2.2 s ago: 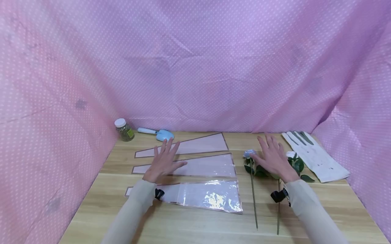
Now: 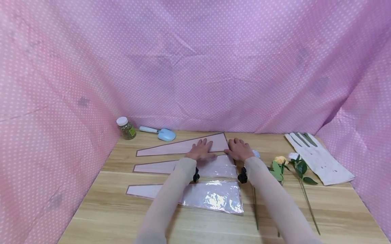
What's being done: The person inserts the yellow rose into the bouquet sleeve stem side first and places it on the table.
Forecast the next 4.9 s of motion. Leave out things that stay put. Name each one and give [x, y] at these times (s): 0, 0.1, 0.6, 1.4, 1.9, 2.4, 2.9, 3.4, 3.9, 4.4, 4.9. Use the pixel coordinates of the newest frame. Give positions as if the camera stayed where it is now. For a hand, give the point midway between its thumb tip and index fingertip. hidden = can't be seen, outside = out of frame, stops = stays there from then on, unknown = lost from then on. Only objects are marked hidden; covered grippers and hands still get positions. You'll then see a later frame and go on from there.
right hand: [227, 148] [227, 148] [227, 146] [222, 137] [227, 133] [226, 129] [221, 131] [219, 133] [217, 136] [215, 138] [215, 139]

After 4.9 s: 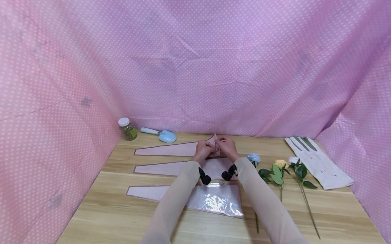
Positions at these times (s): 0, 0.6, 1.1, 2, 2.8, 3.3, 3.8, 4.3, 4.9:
right hand: [216, 142] [219, 141] [221, 143] [220, 144] [220, 144] [221, 147] [221, 145] [230, 142] [254, 145]

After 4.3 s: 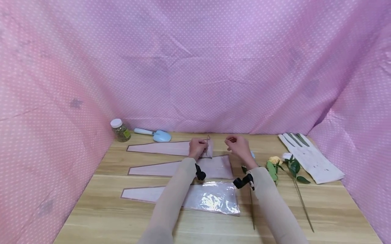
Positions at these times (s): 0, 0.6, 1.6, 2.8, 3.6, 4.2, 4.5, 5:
light blue rose: [250, 184] [250, 184] [250, 184] [251, 183] [252, 174] [255, 156] [255, 149] [249, 140]
right hand: [225, 141] [248, 143] [255, 181] [251, 193] [253, 177] [255, 159] [253, 150] [249, 141]

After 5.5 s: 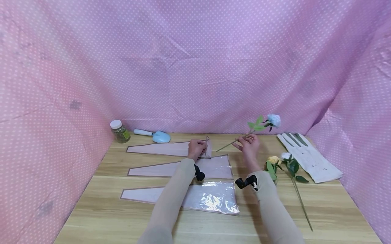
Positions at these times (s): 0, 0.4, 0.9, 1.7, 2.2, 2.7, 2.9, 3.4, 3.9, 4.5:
light blue rose: [244, 137] [242, 135] [235, 134] [233, 137] [229, 139] [227, 140] [226, 140] [224, 140] [222, 141] [217, 142]
left hand: [206, 146] [206, 146] [206, 146] [210, 144] [213, 142] [214, 142] [214, 142] stops
right hand: [242, 137] [238, 135] [234, 133] [232, 136] [229, 138] [230, 138] [229, 138] [229, 138] [228, 138] [223, 139]

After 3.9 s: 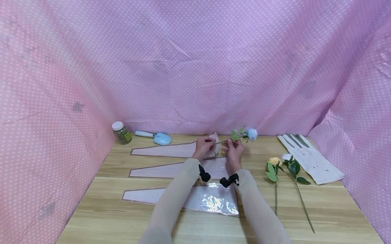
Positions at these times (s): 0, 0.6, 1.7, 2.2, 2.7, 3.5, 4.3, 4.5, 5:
light blue rose: [222, 142] [218, 143] [216, 143] [214, 143] [212, 143] stops

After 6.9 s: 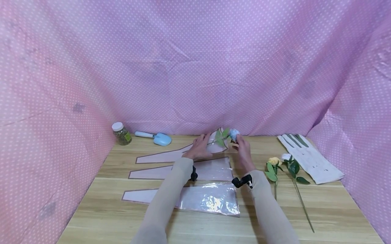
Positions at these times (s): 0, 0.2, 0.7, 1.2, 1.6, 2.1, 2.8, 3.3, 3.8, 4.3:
light blue rose: [208, 144] [206, 144] [204, 144] [204, 144] [202, 145] [201, 146] [200, 145] [198, 145] stops
right hand: [236, 135] [236, 134] [234, 134] [232, 137] [229, 136] [229, 136] [230, 139] [227, 138] stops

